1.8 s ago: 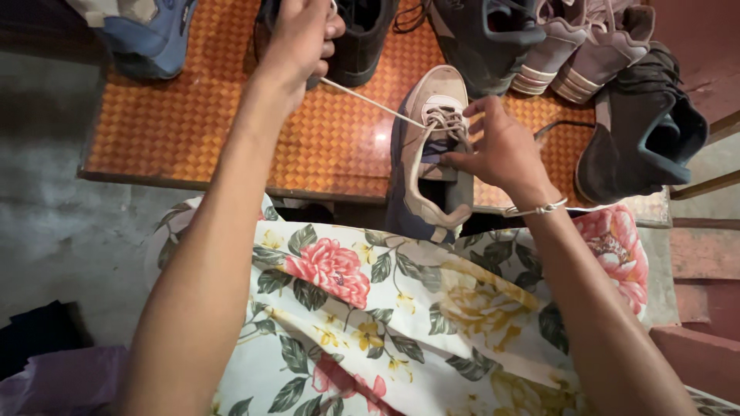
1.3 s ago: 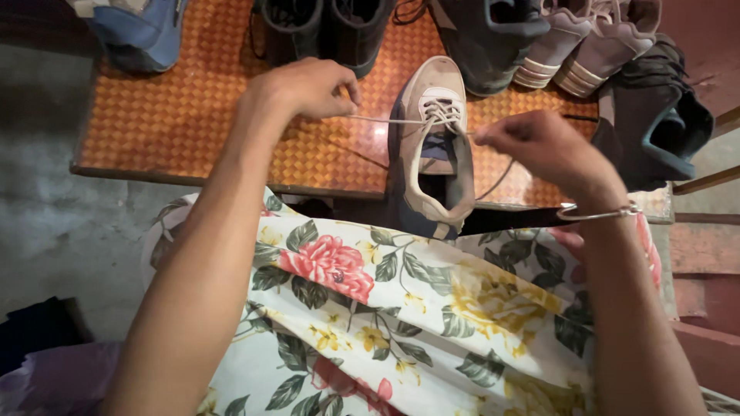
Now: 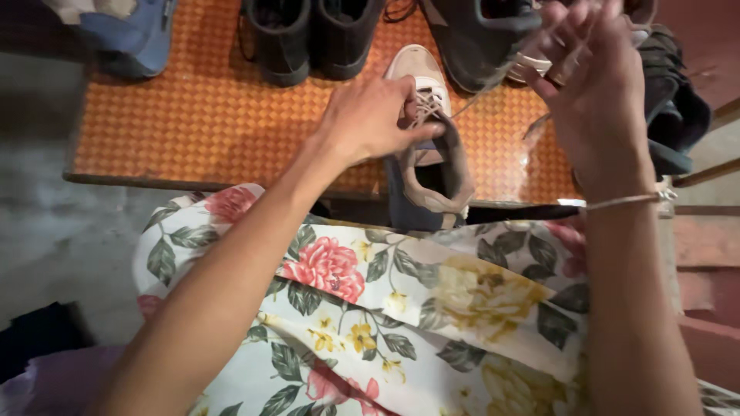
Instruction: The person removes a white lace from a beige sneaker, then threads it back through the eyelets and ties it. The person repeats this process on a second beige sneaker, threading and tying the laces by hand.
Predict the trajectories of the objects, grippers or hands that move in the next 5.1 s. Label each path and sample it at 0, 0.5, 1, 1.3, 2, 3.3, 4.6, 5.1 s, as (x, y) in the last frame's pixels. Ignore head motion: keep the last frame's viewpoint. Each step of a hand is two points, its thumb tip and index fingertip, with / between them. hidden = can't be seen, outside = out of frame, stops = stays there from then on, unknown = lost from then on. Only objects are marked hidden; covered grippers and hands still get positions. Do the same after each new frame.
beige and blue sneaker: (428, 141) (413, 141) (400, 138) (402, 139) (400, 135) (399, 143) (396, 139) (394, 137)
white shoelace: (432, 110) (418, 105) (413, 101) (406, 100) (405, 102) (408, 108) (405, 103) (404, 102)
left hand: (430, 131)/(398, 114) (407, 121)/(395, 112) (389, 104)/(389, 113) (385, 101)/(388, 109) (271, 65)/(267, 59) (392, 109)/(374, 122) unknown
right hand: (616, 12)/(571, 37) (463, 31)/(454, 16) (439, 97)/(441, 90) (402, 102)/(416, 104) (419, 138)/(437, 88) (411, 135)/(425, 94) (424, 125)/(438, 117) (425, 125)/(438, 116)

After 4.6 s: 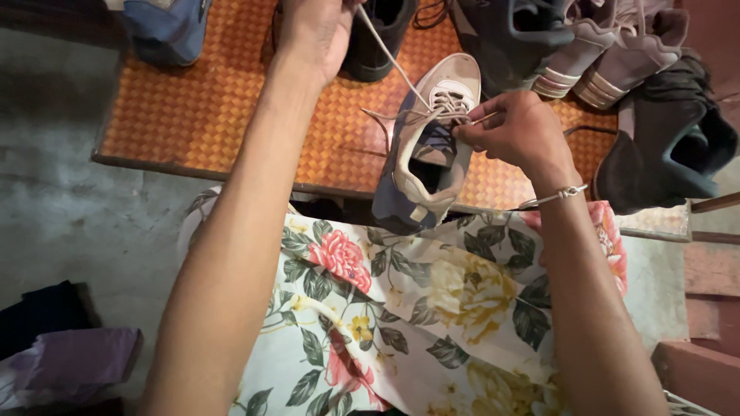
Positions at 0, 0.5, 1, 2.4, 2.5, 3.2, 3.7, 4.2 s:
white shoelace: (441, 109) (440, 107) (440, 110) (473, 124) (473, 126) (451, 113) (444, 112) (450, 126)
right hand: (459, 132)/(473, 125) (459, 132)/(473, 124) (459, 133)/(473, 127) (478, 131)/(476, 134) (479, 133)/(478, 136) (590, 147)/(603, 172) (464, 144)/(467, 132) (513, 160)/(514, 169)

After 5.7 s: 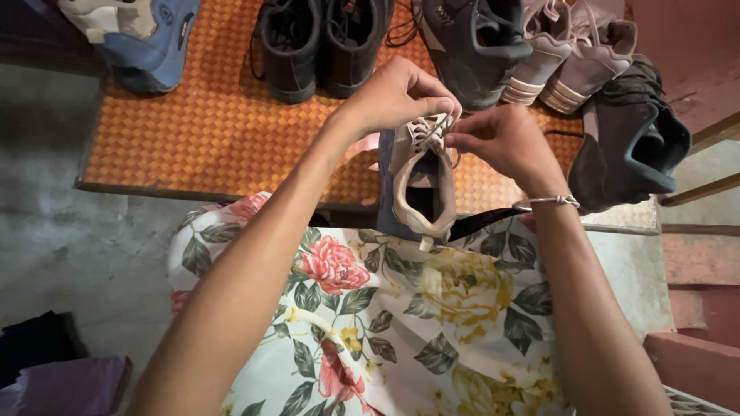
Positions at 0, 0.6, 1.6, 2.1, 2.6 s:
white shoelace: (435, 128) (436, 117) (438, 116) (438, 117) (448, 117)
left hand: (449, 108)/(453, 106) (445, 88)/(442, 86) (444, 96)/(447, 92) (431, 99)/(429, 91) (431, 132)/(435, 123)
right hand: (452, 140)/(455, 133) (442, 128)/(441, 134) (447, 121)/(455, 119) (447, 111)/(449, 117) (450, 108)/(450, 115)

